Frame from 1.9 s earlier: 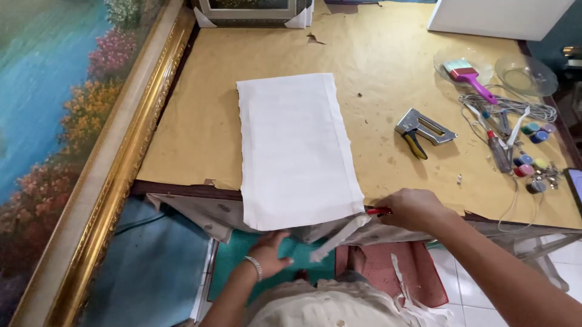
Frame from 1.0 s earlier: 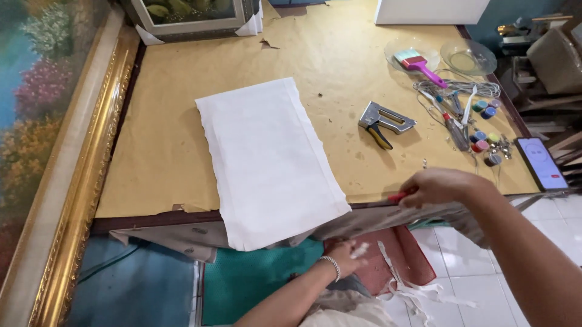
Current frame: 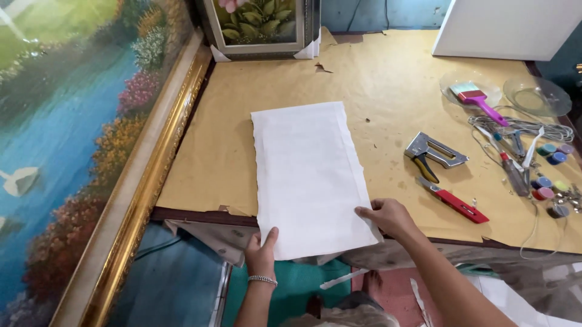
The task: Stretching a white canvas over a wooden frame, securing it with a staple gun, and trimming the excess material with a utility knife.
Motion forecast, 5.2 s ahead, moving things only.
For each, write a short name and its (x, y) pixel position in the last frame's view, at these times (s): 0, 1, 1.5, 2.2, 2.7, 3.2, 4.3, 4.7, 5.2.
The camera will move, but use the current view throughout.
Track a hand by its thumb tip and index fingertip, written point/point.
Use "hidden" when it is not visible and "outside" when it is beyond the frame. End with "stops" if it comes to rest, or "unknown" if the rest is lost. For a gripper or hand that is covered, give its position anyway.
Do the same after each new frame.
white canvas on wooden frame: (309, 180) (376, 112) (366, 105) (352, 111) (357, 100) (360, 87) (364, 82) (360, 87) (360, 85)
left hand: (275, 229)/(273, 231) (368, 126)/(352, 136) (354, 120)/(339, 117) (336, 134)/(327, 134) (308, 124)/(316, 118) (373, 86)/(376, 84) (384, 90)/(382, 75) (376, 84)/(354, 81) (373, 78)/(363, 84)
right hand: (356, 209)/(367, 219) (462, 118)/(452, 118) (451, 95)/(439, 99) (424, 116)/(419, 119) (387, 113)/(379, 121) (380, 96)/(372, 114) (381, 87)/(398, 107) (390, 90)/(396, 108) (388, 89)/(377, 98)

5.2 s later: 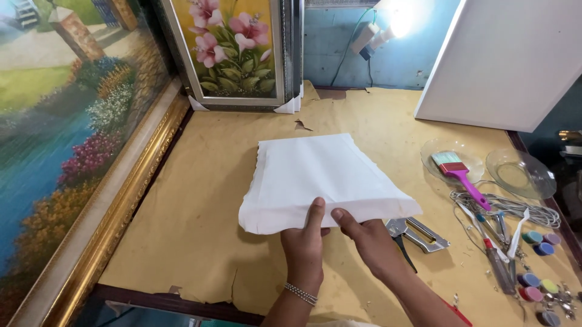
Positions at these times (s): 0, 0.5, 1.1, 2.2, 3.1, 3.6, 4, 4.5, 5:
white canvas on wooden frame: (318, 180) (320, 182) (319, 182) (324, 180) (336, 164) (337, 167) (327, 166) (331, 165) (335, 170)
metal staple gun: (415, 236) (415, 236) (415, 236) (415, 236) (403, 237) (392, 206) (394, 221) (379, 203) (397, 226)
left hand: (319, 199)/(313, 195) (327, 206)/(312, 193) (322, 216)/(328, 246) (334, 202)/(323, 194) (355, 179)/(350, 175) (360, 183)/(357, 181) (350, 186)/(350, 188) (346, 186)/(360, 183) (355, 198)/(363, 192)
right hand: (337, 211)/(328, 212) (335, 209)/(344, 234) (334, 213)/(356, 246) (338, 211)/(361, 239) (412, 247)/(394, 242) (381, 209)/(393, 230) (419, 179)/(387, 218) (373, 217)/(370, 219) (404, 189)/(389, 224)

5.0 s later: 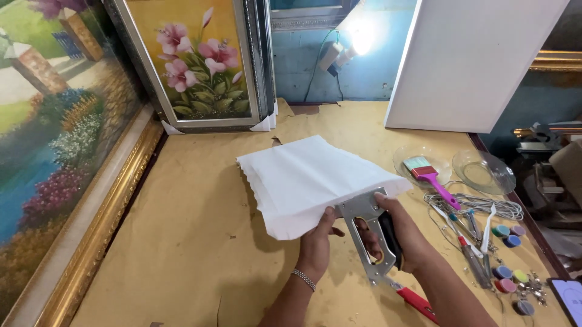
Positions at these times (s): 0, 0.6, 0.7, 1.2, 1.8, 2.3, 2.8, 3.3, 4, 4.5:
metal staple gun: (370, 232) (399, 237) (397, 238) (392, 249) stops
left hand: (330, 207)/(339, 201) (324, 202)/(332, 196) (324, 202)/(335, 195) (324, 192)/(337, 192) (334, 195)/(345, 198) (334, 201)/(345, 197) (335, 201)/(349, 197) (335, 195)/(342, 188) (333, 190)/(342, 188) (327, 190)/(339, 190)
right hand: (375, 195)/(365, 230) (380, 251)/(398, 237) (376, 253)/(394, 243) (341, 198)/(341, 196) (343, 203)/(339, 194) (352, 204)/(344, 202) (347, 202)/(343, 202) (349, 204)/(357, 198) (345, 201)/(345, 197) (339, 199)/(342, 192)

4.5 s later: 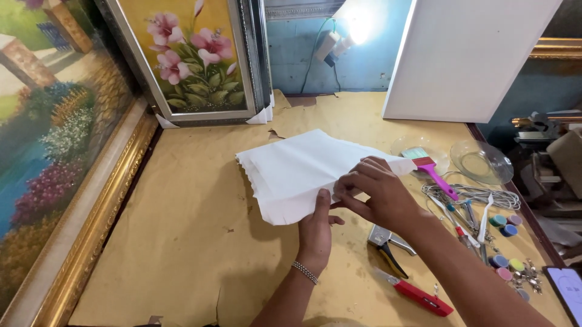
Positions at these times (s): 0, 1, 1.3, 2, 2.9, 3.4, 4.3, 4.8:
white canvas on wooden frame: (309, 173) (309, 172) (308, 173) (313, 173) (316, 180) (331, 180) (321, 157) (316, 161)
screwdriver with clear and red handle: (464, 240) (464, 240) (464, 240) (464, 240) (464, 240) (473, 230) (464, 159) (447, 150)
left hand: (324, 184)/(336, 184) (325, 184)/(340, 184) (326, 188)/(342, 189) (330, 187)/(346, 191) (345, 188)/(329, 181) (353, 191)/(360, 191) (325, 158)/(332, 152) (330, 161)/(333, 157)
right hand: (337, 193)/(340, 186) (338, 185)/(348, 187) (334, 187)/(347, 192) (340, 187)/(352, 192) (406, 217)/(411, 233) (476, 239)/(478, 245) (437, 160)/(451, 156) (421, 146)/(435, 139)

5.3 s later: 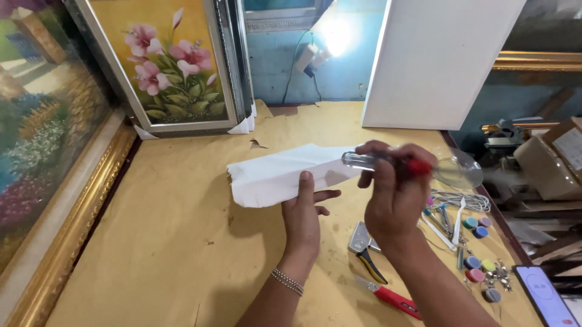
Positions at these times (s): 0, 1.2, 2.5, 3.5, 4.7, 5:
white canvas on wooden frame: (293, 173) (305, 171) (292, 189) (276, 208) (285, 211) (288, 210)
screwdriver with clear and red handle: (400, 165) (341, 166) (410, 230) stops
left hand: (305, 170)/(309, 167) (299, 172)/(311, 175) (247, 212)/(257, 198) (282, 230)/(283, 218) (281, 216)/(276, 216) (292, 219)/(279, 213)
right hand: (384, 159)/(393, 154) (326, 167)/(337, 160) (381, 158)/(360, 188) (286, 206)/(288, 224) (293, 222)/(309, 236) (294, 221)/(311, 245)

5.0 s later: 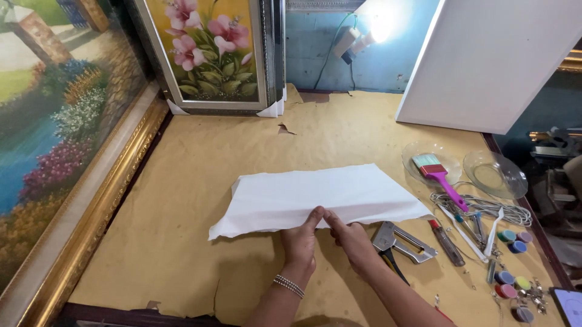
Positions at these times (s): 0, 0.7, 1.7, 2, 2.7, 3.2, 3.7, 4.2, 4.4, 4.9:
white canvas on wooden frame: (318, 198) (321, 187) (328, 188) (330, 186) (332, 188) (329, 193) stops
metal staple gun: (401, 243) (401, 233) (373, 218) (373, 220) (379, 223) (393, 239) (393, 250) stops
left hand: (322, 208)/(308, 200) (335, 188)/(320, 182) (338, 190)/(320, 184) (335, 189)/(324, 187) (334, 189)/(328, 186) (343, 192)/(325, 191) (341, 194)/(321, 189) (344, 192)/(328, 187) (343, 195)/(326, 190) (342, 196)/(332, 191)
right hand: (324, 210)/(338, 236) (385, 241)/(400, 236) (376, 173)/(364, 204) (369, 213)/(372, 223) (381, 181)/(365, 213) (383, 258)/(395, 235) (354, 198)/(352, 194) (349, 192)/(358, 195) (347, 199)/(352, 197) (346, 195)/(349, 192)

